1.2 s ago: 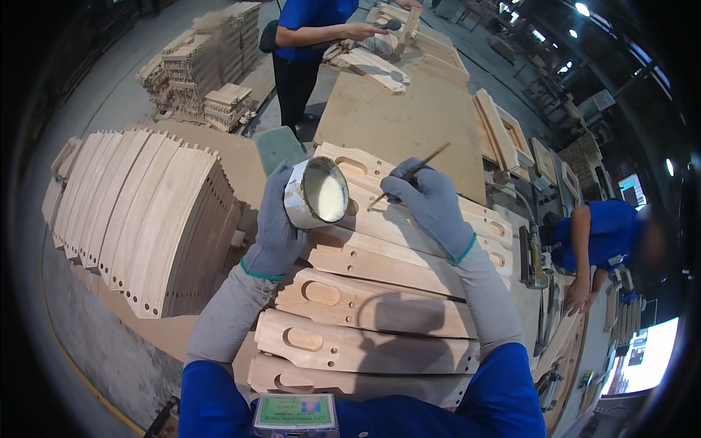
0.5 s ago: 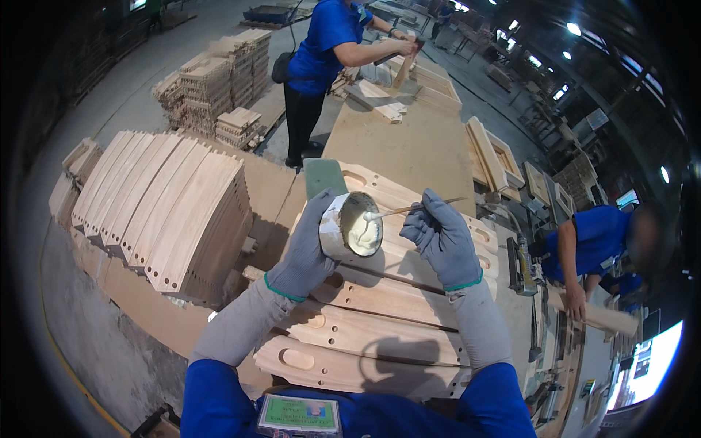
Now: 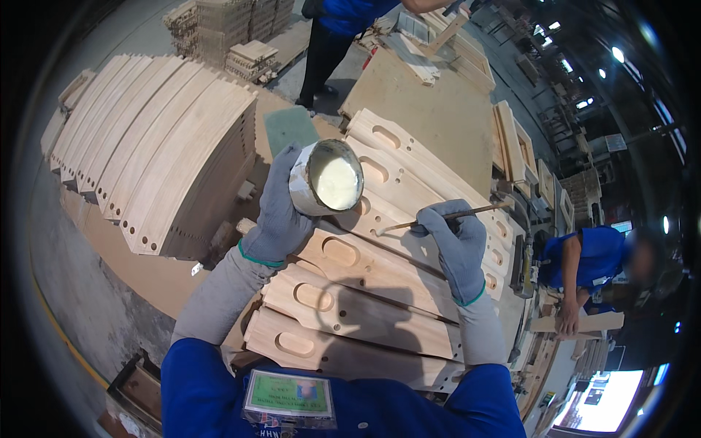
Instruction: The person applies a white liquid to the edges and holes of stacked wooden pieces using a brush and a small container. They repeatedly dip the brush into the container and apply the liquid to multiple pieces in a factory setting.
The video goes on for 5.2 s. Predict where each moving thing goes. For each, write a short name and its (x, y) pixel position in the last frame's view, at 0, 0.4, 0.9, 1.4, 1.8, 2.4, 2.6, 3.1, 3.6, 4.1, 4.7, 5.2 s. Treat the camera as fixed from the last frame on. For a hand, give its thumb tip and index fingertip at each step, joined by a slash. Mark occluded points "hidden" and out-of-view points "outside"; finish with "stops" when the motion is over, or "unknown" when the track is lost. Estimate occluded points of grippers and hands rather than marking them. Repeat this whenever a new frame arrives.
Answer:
small white glue can: (326, 177) (326, 177) (325, 178) (329, 189) (337, 244) (353, 295) (321, 268) (299, 254) (301, 254) (305, 256) (342, 313) (288, 290)
thin wooden-handled brush: (440, 218) (446, 203) (441, 211) (429, 216) (465, 291) (436, 285) (456, 275) (439, 259) (419, 263) (426, 268) (452, 320) (431, 321)
left hand: (334, 194)/(311, 154) (341, 199)/(311, 155) (342, 199)/(314, 155) (299, 185)/(310, 157) (328, 256)/(315, 211) (355, 316)/(331, 267) (320, 286)/(299, 237) (307, 276)/(273, 222) (309, 274)/(279, 226) (282, 262)/(279, 223) (349, 334)/(325, 279) (293, 302)/(257, 268)
right hand: (426, 213)/(425, 212) (425, 200)/(425, 202) (411, 213)/(410, 211) (401, 222)/(401, 223) (429, 292)/(435, 278) (464, 278)/(447, 271) (465, 267)/(456, 263) (419, 255)/(418, 254) (394, 268)/(396, 271) (404, 275)/(406, 276) (472, 319)/(465, 310) (421, 317)/(418, 310)

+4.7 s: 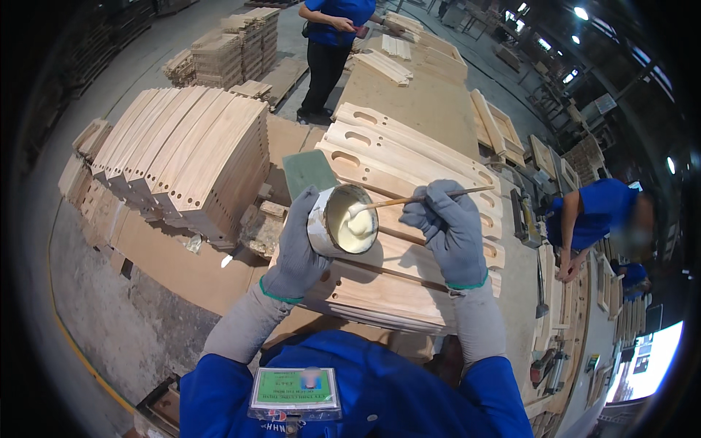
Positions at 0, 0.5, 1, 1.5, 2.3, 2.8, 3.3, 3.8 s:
small white glue can: (343, 221) (302, 219) (303, 219) (302, 220) (306, 223) (332, 252) (305, 238) (311, 236)
thin wooden-handled brush: (423, 198) (415, 219) (399, 215) (392, 220) (409, 226) (414, 236) (410, 256) (395, 267)
left hand: (351, 240)/(327, 195) (307, 232)/(279, 201) (300, 230)/(279, 201) (299, 227)/(287, 205) (303, 233)/(285, 206) (299, 235)/(320, 216) (275, 237)/(287, 217) (272, 224)/(290, 205)
right hand: (437, 193)/(430, 189) (405, 214)/(404, 215) (376, 221)/(379, 227) (369, 237)/(366, 231) (387, 234)/(382, 233) (433, 229)/(425, 229) (404, 250)/(401, 252) (365, 293)/(364, 269)

